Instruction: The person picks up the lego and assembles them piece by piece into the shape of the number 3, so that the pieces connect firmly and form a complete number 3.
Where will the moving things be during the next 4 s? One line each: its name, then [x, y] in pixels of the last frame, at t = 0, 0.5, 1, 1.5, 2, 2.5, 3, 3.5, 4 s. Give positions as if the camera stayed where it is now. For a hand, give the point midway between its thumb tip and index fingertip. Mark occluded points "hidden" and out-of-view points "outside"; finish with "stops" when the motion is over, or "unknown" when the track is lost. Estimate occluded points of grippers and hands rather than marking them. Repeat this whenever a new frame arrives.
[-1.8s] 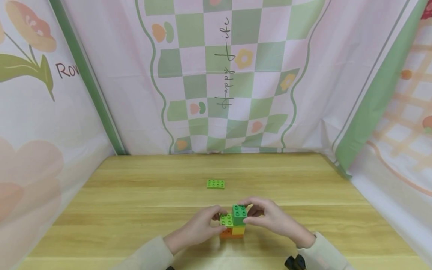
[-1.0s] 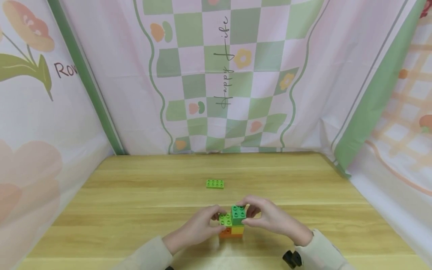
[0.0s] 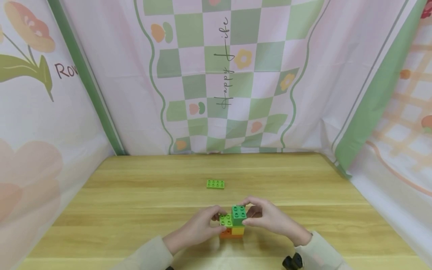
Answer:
left hand: [236, 222] [236, 222] [232, 208] [225, 193] [224, 183] stops

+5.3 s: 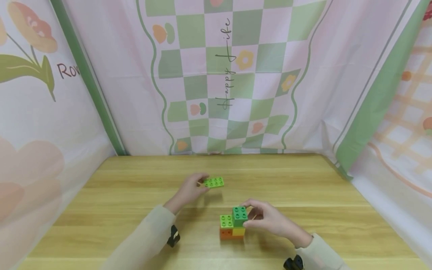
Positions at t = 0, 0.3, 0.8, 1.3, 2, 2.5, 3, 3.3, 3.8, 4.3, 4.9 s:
light green flat lego plate: [214, 182] [214, 184] [217, 188] [220, 192] [226, 200] [230, 204] [232, 207] [233, 208] stops
left hand: [218, 182] [218, 184] [221, 189] [224, 192] [229, 199] [234, 204] [236, 208] [237, 208] [240, 214] stops

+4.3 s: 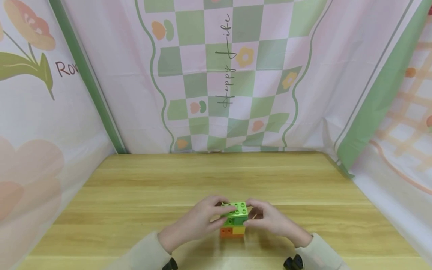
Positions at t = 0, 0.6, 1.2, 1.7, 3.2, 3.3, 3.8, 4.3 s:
left hand: [241, 215] [242, 215] [241, 213] [241, 214] [231, 207] [231, 209] [231, 219] [232, 223]

